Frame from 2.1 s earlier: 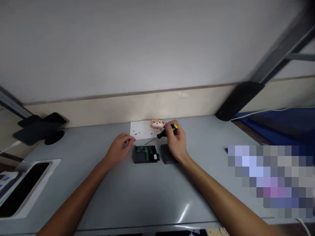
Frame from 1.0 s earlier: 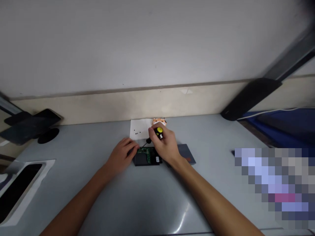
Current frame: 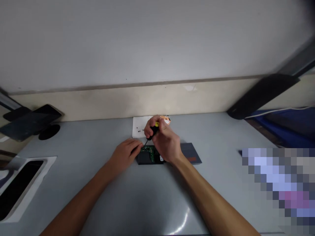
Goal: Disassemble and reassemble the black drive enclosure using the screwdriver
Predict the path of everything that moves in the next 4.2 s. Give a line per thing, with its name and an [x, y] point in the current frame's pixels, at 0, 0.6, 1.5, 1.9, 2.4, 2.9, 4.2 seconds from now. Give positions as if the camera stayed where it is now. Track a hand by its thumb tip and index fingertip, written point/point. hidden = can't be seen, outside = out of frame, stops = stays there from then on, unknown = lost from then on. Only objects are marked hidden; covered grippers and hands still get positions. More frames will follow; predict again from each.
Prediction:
right hand: [160, 118]/[154, 125] [168, 113]/[157, 118] [154, 123]/[154, 126] [163, 116]/[155, 124] [161, 117]/[156, 124] [159, 118]/[159, 125] [160, 117]/[153, 123]

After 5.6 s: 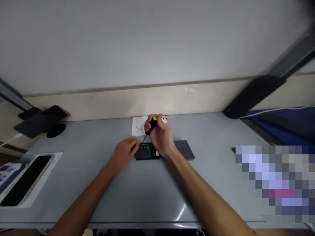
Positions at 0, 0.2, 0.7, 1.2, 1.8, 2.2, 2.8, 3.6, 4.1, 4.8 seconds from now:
right hand: [160, 113]/[152, 120] [155, 115]/[155, 121] [157, 112]/[151, 120] [158, 112]/[152, 121] [162, 108]/[153, 123] [152, 117]/[148, 126] [153, 117]/[151, 122] [156, 117]/[149, 127] stops

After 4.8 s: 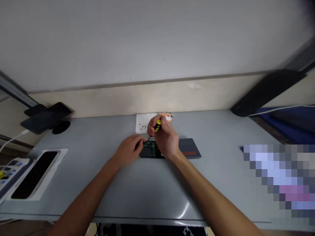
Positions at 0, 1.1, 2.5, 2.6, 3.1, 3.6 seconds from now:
black and yellow screwdriver: [154, 131] [153, 131] [153, 132] [154, 131] [166, 126] [189, 117]
left hand: [143, 141]/[147, 142] [142, 141]/[146, 142] [142, 142]/[146, 143] [142, 142]/[146, 143] [143, 140]/[145, 141] [157, 126]/[158, 127]
right hand: [162, 115]/[155, 125] [161, 115]/[154, 127] [162, 116]/[152, 128] [164, 115]/[155, 127] [184, 107]/[172, 120] [202, 104]/[184, 114]

